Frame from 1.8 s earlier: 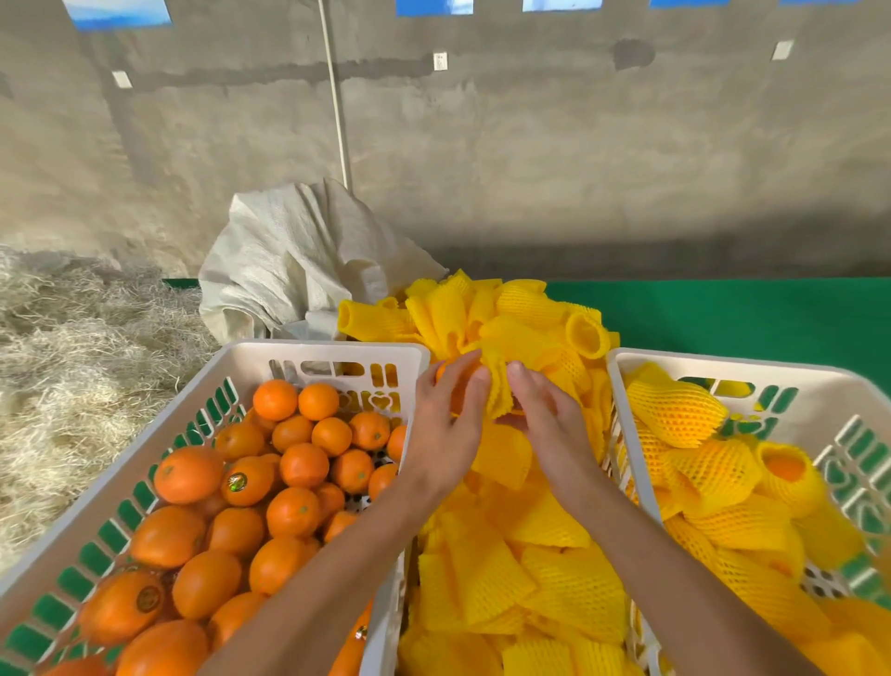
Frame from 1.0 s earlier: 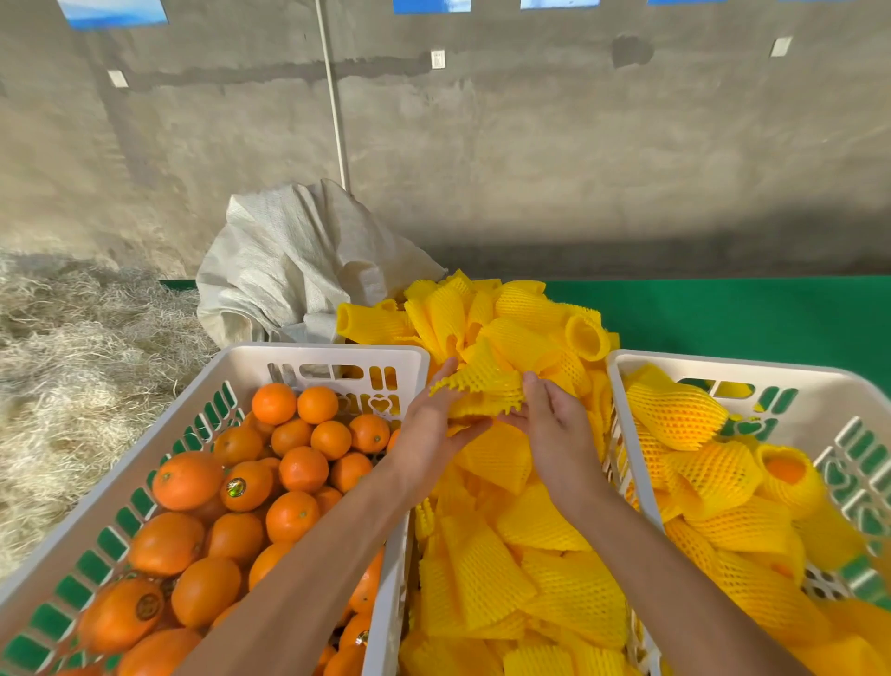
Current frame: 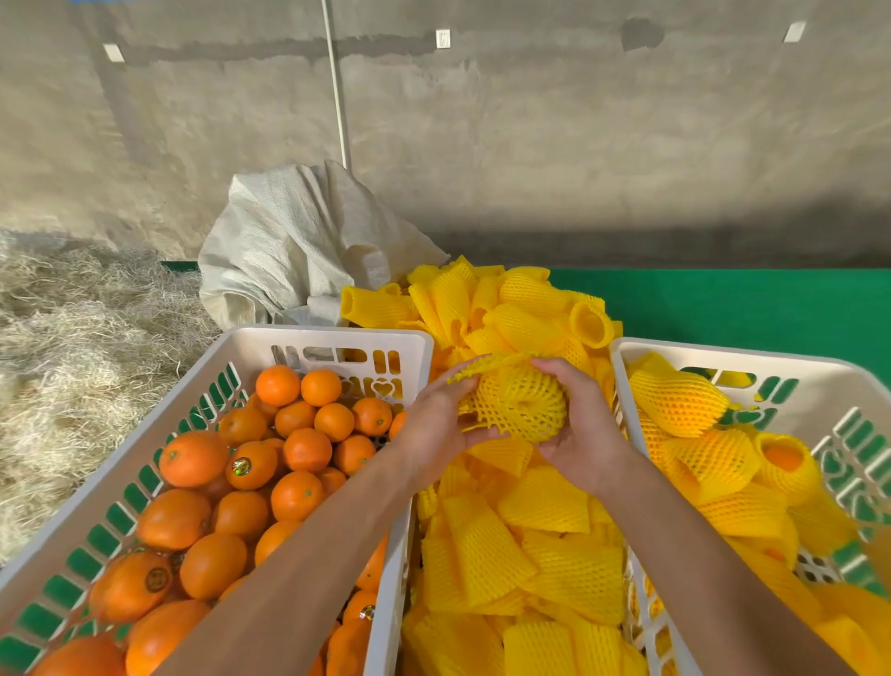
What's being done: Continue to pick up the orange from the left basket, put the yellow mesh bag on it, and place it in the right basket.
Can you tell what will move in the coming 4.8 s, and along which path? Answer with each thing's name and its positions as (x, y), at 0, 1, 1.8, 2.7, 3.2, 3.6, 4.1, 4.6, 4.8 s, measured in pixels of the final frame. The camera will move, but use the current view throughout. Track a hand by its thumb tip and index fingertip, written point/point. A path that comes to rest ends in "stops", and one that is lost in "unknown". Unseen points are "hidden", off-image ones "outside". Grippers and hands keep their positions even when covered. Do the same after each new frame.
orange: (521, 401) (490, 377) (523, 388) (520, 374) hidden hidden hidden hidden hidden
yellow foam mesh sleeve: (517, 397) (489, 366) (523, 370) (520, 368) (696, 341) (746, 407) stops
yellow foam mesh sleeve: (504, 454) (504, 454) (504, 454) (504, 454) (504, 454) (504, 454) (504, 454) (484, 446) (489, 440)
left hand: (476, 379)/(492, 363) (476, 362)/(487, 354) (528, 391)/(493, 407) (518, 407)/(491, 334) (505, 399)/(487, 361) (500, 394)/(496, 368) (401, 389)/(392, 374) (344, 454)/(334, 414) (328, 458)/(301, 426)
right hand: (529, 362)/(510, 361) (508, 409)/(506, 407) (556, 357)/(547, 362) (505, 372)/(540, 342) (690, 393)/(715, 323) (636, 387)/(637, 355) (526, 457)/(510, 421) (522, 437)/(515, 427) (525, 429)/(524, 425)

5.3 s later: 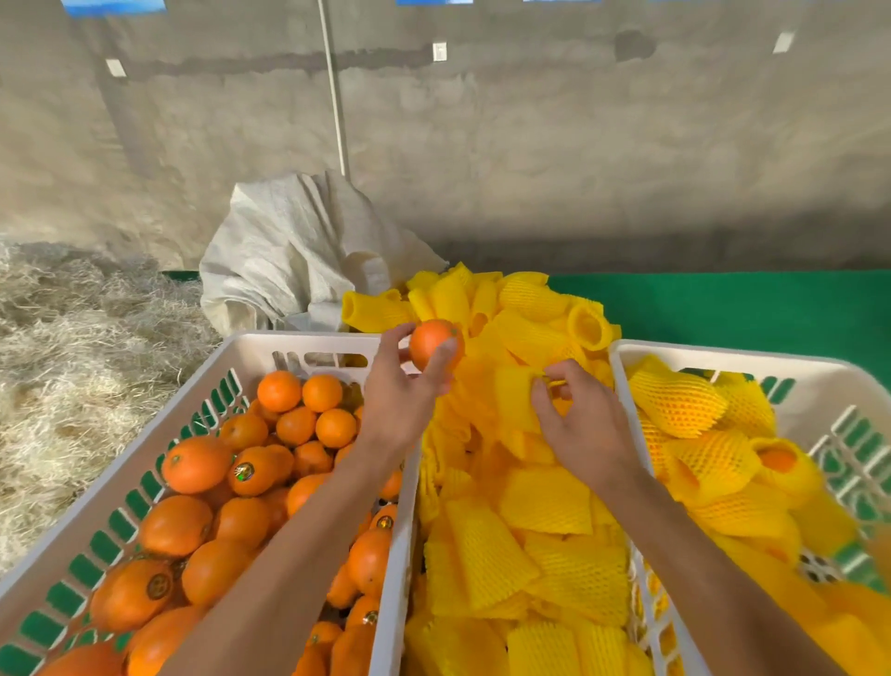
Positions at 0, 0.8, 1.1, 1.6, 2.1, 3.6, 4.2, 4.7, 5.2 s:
orange: (434, 344) (494, 395) (523, 403) (532, 393) (488, 379) hidden hidden hidden hidden
yellow foam mesh sleeve: (522, 404) (494, 389) (525, 400) (529, 398) (489, 378) (766, 575) stops
yellow foam mesh sleeve: (487, 551) (487, 551) (487, 551) (487, 551) (487, 551) (487, 551) (491, 576) (479, 545) (465, 537)
left hand: (450, 339)/(417, 319) (495, 392)/(493, 368) (496, 395)/(507, 396) (503, 380)/(530, 396) (468, 353)/(493, 356) (472, 356)/(481, 357) (386, 393)/(379, 393) (389, 484)/(385, 451) (411, 466)/(384, 435)
right hand: (537, 380)/(541, 376) (520, 381)/(505, 371) (542, 374)/(529, 376) (557, 360)/(545, 364) (523, 409)/(517, 377) (515, 454)/(525, 428) (467, 556)/(476, 522) (479, 495)/(499, 492) (478, 507)/(488, 489)

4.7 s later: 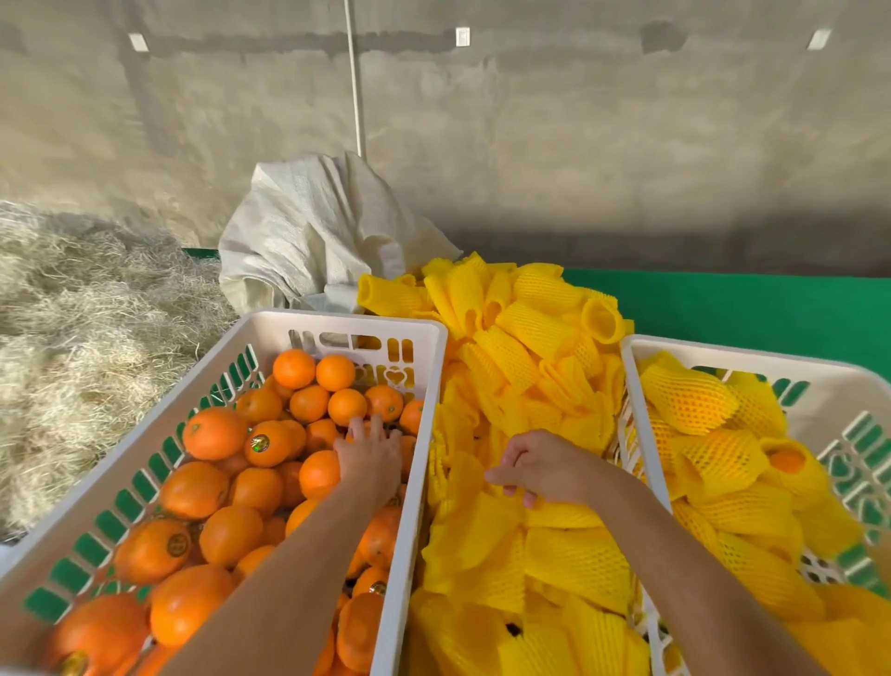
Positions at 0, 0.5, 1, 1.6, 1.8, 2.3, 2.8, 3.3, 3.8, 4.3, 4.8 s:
orange: hidden (377, 435) (446, 336) (427, 329) (439, 334) (467, 349) (497, 369) (502, 372) (500, 371) (498, 360) (515, 386)
yellow foam mesh sleeve: (480, 527) (468, 518) (509, 351) (498, 364) (500, 361) (514, 376) (516, 370) (515, 367) (503, 371) (498, 356) (513, 380)
left hand: (394, 465)/(392, 433) (417, 449)/(391, 418) (471, 359)/(434, 321) (449, 339)/(410, 297) (460, 342)/(418, 302) (484, 363)/(469, 315) (531, 382)/(514, 342) (536, 374)/(520, 345) (478, 351)/(498, 340) (470, 352)/(491, 348) (480, 352)/(506, 361)
right hand: (483, 479)/(502, 478) (482, 490)/(491, 474) (528, 377)/(540, 379) (519, 387)/(531, 377) (543, 373)/(533, 365) (526, 376)/(548, 341) (494, 402)/(550, 312) (495, 403)/(533, 322) (535, 392)/(551, 345) (541, 369)/(534, 357) (543, 350)/(532, 352)

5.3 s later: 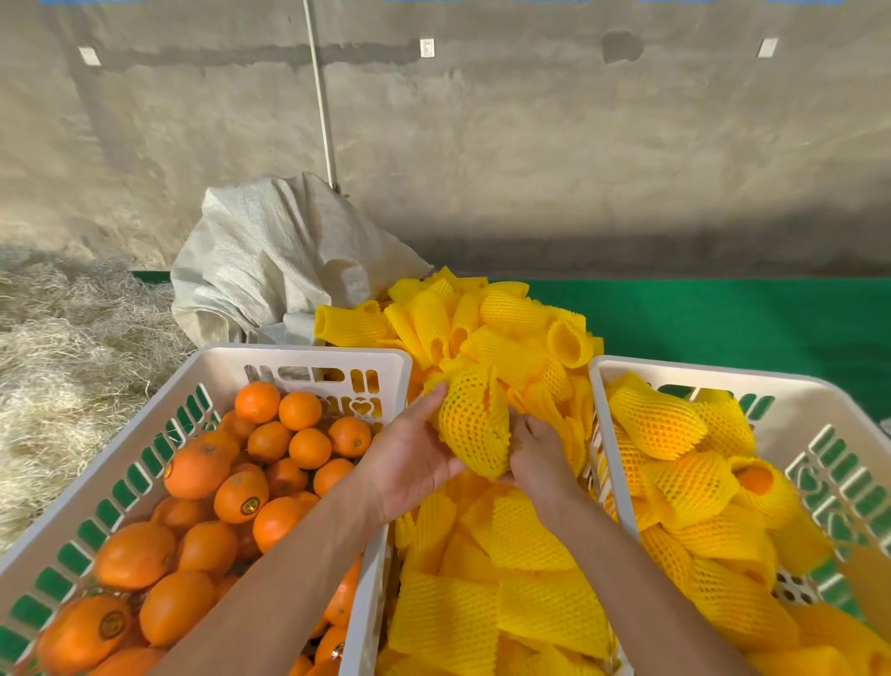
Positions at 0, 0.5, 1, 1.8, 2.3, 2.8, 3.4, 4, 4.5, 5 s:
orange: (476, 418) (477, 406) (630, 354) hidden hidden hidden hidden hidden hidden hidden
yellow foam mesh sleeve: (476, 418) (477, 403) (629, 348) (751, 457) stops
orange: hidden hidden hidden hidden hidden hidden (443, 380) (446, 413) (492, 434) (513, 450)
yellow foam mesh sleeve: (532, 532) (532, 532) (532, 532) (535, 545) (491, 492) (489, 478) (511, 384) (470, 414) (486, 436) (505, 461)
right hand: (508, 403)/(486, 412) (450, 428)/(485, 382) (595, 356)/(653, 359) (522, 562)/(524, 491) (493, 452)/(505, 461) (494, 445)/(509, 459) (530, 379)/(562, 357) (477, 423)/(486, 416) (521, 414)/(499, 408) (523, 410)/(515, 426)

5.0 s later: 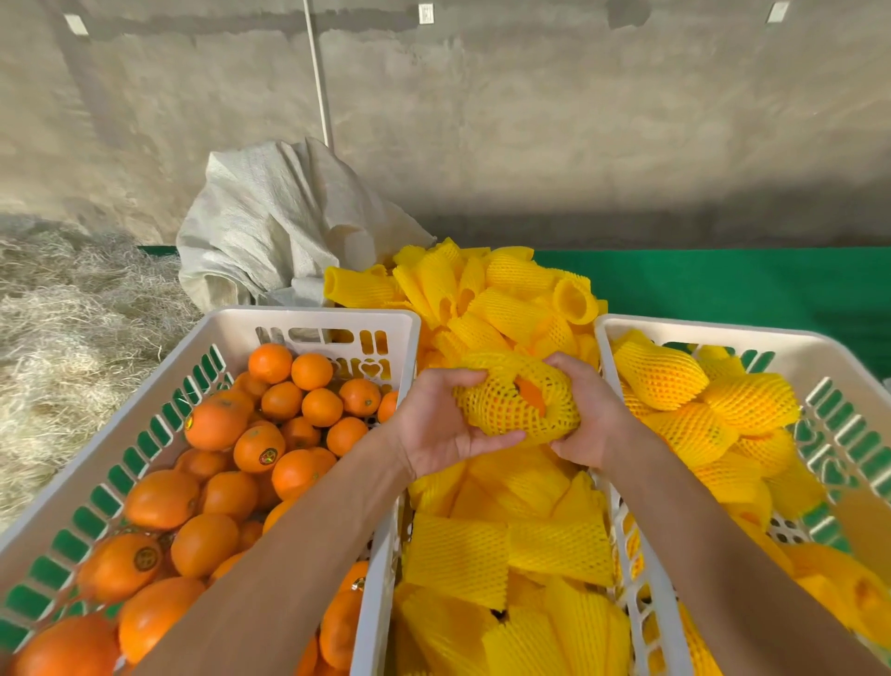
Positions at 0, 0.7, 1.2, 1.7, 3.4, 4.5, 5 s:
orange: (521, 397) (492, 363) (568, 331) hidden hidden hidden hidden
yellow foam mesh sleeve: (517, 396) (496, 359) (566, 325) hidden hidden hidden hidden
orange: hidden hidden hidden hidden (331, 450) (477, 358) (487, 380)
yellow foam mesh sleeve: (521, 481) (521, 481) (521, 481) (521, 481) (502, 455) (515, 365) (497, 372)
left hand: (496, 378)/(516, 378) (463, 334)/(484, 340) (479, 353)/(480, 349) (488, 402)/(473, 375) (350, 434)/(336, 431) (496, 388)/(478, 328) (463, 375)/(468, 342)
right hand: (531, 361)/(523, 375) (545, 336)/(519, 351) (534, 340)/(589, 290) (598, 359)/(627, 323) (494, 430)/(509, 426) (505, 367)/(520, 341) (517, 365)/(507, 349)

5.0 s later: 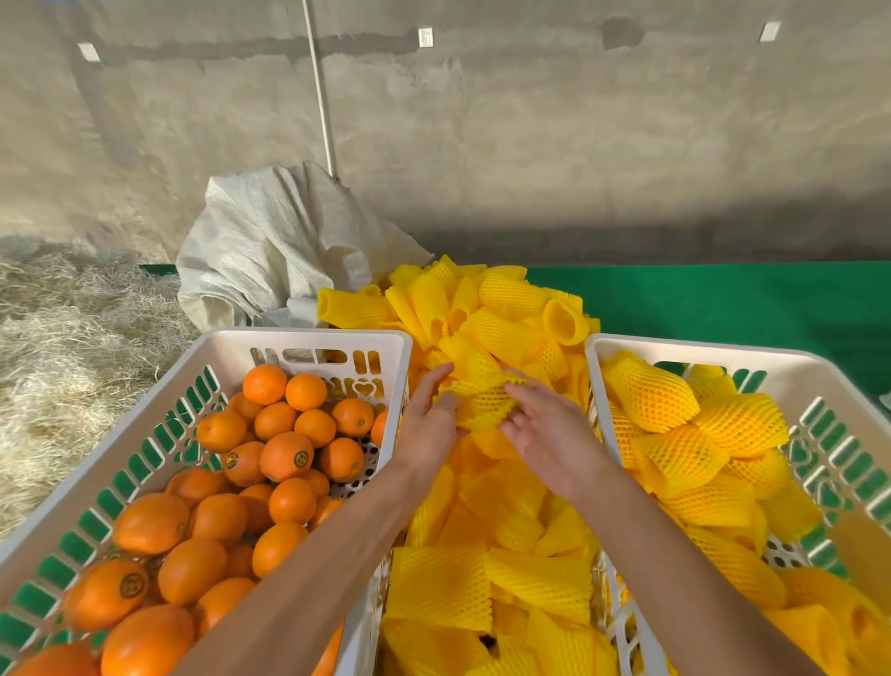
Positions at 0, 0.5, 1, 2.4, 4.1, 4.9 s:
orange: (476, 401) (489, 411) (463, 382) hidden hidden hidden
yellow foam mesh sleeve: (483, 396) (501, 407) (474, 377) hidden hidden hidden
left hand: (451, 397)/(457, 364) (465, 395)/(500, 413) (447, 357)/(468, 365) (459, 494)/(461, 485) (324, 406)/(309, 386) (514, 417)/(473, 365)
right hand: (504, 387)/(495, 371) (521, 369)/(503, 376) (525, 368)/(518, 365) (486, 535)/(485, 500) (508, 384)/(494, 376) (499, 415)/(493, 414)

